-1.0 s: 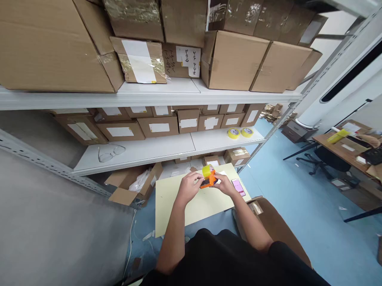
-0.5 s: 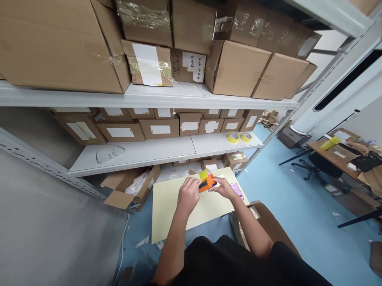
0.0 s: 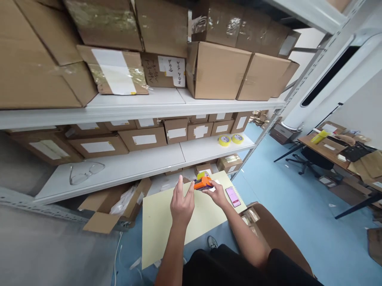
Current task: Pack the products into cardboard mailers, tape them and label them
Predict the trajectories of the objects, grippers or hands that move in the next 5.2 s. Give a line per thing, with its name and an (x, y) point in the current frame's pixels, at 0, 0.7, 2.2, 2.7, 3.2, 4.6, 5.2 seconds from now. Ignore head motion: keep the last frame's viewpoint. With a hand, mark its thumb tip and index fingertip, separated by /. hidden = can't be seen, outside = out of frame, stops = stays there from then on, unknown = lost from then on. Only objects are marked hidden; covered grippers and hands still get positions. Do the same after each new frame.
orange and blue tape dispenser: (204, 183) (205, 148) hidden hidden hidden (211, 148) (211, 148)
mint green product box: hidden hidden hidden hidden hidden outside (187, 212)
left hand: (192, 192)/(192, 182) (207, 181)/(206, 169) unknown
right hand: (203, 189)/(204, 183) (211, 150)/(209, 146) outside unknown

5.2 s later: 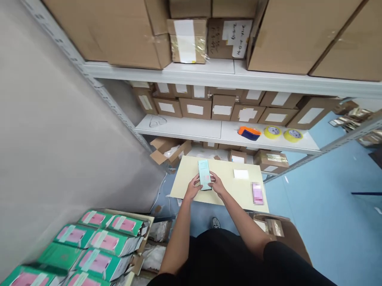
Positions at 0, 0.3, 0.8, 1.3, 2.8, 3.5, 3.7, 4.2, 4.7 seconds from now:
white tumbler: hidden hidden hidden hidden hidden (202, 169) (203, 168) (202, 157) (208, 152)
left hand: (203, 186)/(200, 173) (208, 185)/(208, 173) (204, 182)/(205, 178) (209, 171)/(207, 164) (200, 168)/(202, 163) (201, 176)/(204, 166) (201, 176)/(204, 166) (202, 177)/(203, 166) (205, 156)/(203, 146)
right hand: (209, 185)/(208, 172) (213, 185)/(212, 175) (207, 181)/(209, 180) (209, 175)/(212, 167) (205, 171)/(208, 168) (207, 172)/(206, 169) (201, 174)/(206, 170) (206, 156)/(210, 151) (208, 145)/(214, 143)

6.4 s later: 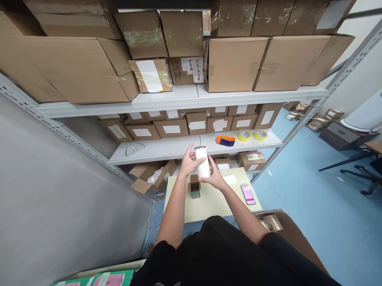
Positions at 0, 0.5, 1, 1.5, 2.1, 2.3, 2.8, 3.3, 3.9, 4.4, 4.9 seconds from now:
mint green product box: (195, 188) (195, 188) (195, 188) (195, 188) (195, 187) (193, 189) (193, 187) (192, 188) (193, 188) (186, 184) (174, 179)
white tumbler: (202, 163) (200, 162) (200, 163) (194, 177) (196, 186) (195, 188) hidden hidden hidden hidden hidden
left hand: (204, 158)/(192, 144) (201, 155)/(191, 142) (197, 155)/(197, 147) (193, 172)/(191, 162) (196, 189)/(195, 180) (191, 185)/(189, 179) (194, 187)/(191, 181) (190, 193)/(192, 186) (191, 191)/(193, 186) (184, 184)/(183, 180) (172, 180)/(169, 174)
right hand: (200, 179)/(209, 156) (200, 178)/(208, 156) (199, 177)/(208, 157) (201, 184)/(202, 178) (200, 188)/(200, 189) (200, 187)/(200, 189) (196, 190)/(196, 185) (196, 193)/(197, 186) (196, 191)/(196, 188) (188, 185)/(189, 183) (175, 181)/(180, 176)

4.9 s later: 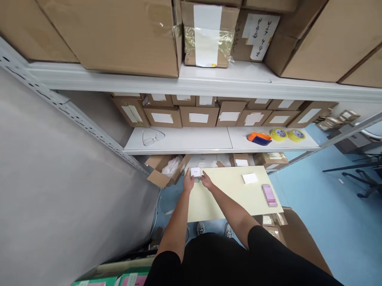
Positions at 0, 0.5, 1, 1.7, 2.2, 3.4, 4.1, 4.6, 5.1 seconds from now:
orange and blue tape dispenser: (259, 138) (259, 138) (259, 138) (253, 147) (247, 182) (260, 199) stops
left hand: (194, 175)/(190, 167) (219, 169)/(218, 161) (248, 163)/(248, 153) (239, 172)/(238, 163) (225, 184)/(224, 175) (224, 226)/(217, 217) outside unknown
right hand: (198, 176)/(200, 170) (233, 177)/(233, 170) (265, 148)/(265, 140) (257, 154)/(254, 149) (253, 191)/(250, 188) (243, 193)/(236, 184) outside unknown

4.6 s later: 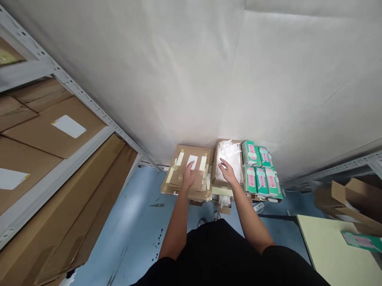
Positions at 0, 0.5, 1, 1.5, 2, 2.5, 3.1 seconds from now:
brown cardboard mailer with white label: (191, 168) (191, 168) (185, 166) (182, 164) (190, 155) (241, 179) outside
left hand: (197, 168)/(194, 161) (186, 167)/(184, 162) (174, 166)/(174, 163) (166, 162)/(170, 160) (173, 154)/(179, 148) (219, 172)/(223, 162) (318, 246)/(325, 235)
right hand: (219, 164)/(219, 158) (200, 169)/(200, 164) (192, 177)/(193, 170) (193, 172)/(198, 166) (201, 169)/(207, 162) (254, 212)/(261, 199) outside

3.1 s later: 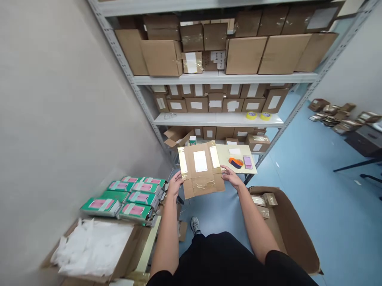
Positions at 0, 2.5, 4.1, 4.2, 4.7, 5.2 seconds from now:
brown cardboard mailer with white label: (201, 168) (214, 149) (210, 152) stops
left hand: (185, 179)/(182, 170) (210, 136)/(207, 134) (203, 150)/(203, 147) stops
right hand: (222, 177)/(219, 166) (222, 156)/(221, 155) (216, 155)/(219, 154) (216, 155)/(220, 155) (217, 156)/(223, 155) (216, 156)/(219, 154)

